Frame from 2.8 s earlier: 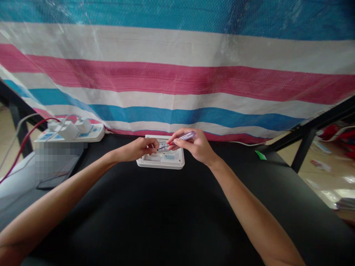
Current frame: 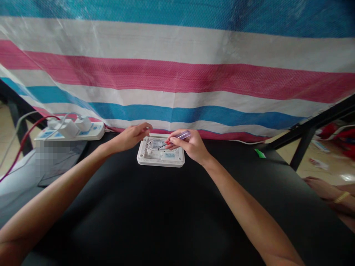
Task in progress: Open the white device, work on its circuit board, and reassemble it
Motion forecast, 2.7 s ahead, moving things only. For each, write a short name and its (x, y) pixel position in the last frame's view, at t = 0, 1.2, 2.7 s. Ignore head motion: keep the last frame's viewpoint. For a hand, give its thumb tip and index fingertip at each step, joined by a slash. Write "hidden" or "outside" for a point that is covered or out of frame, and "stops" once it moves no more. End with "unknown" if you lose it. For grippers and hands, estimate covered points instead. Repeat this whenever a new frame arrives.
purple-handled screwdriver: (175, 139) (156, 142) (139, 142)
left hand: (150, 133)/(152, 134) (143, 128)/(143, 129) (147, 138)/(148, 136)
right hand: (168, 139)/(168, 142) (147, 144)/(147, 146) (169, 151)/(163, 150)

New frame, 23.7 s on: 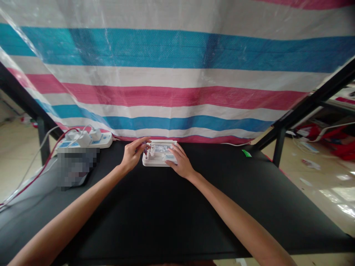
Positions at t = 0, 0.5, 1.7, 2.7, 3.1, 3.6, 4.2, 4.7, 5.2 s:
purple-handled screwdriver: (146, 149) (145, 149) (140, 133) (144, 129) (152, 131) (144, 131) (148, 135) stops
left hand: (147, 145)/(151, 138) (149, 145)/(152, 137) (145, 133)/(142, 125) (150, 127)/(146, 122) (154, 129)/(149, 123) (146, 131)/(145, 124) (151, 134)/(153, 128) stops
right hand: (165, 162)/(167, 149) (165, 162)/(167, 149) (166, 162)/(167, 149) (184, 153)/(184, 156) (165, 143)/(169, 154) (174, 147)/(173, 153) (172, 151)/(169, 147) stops

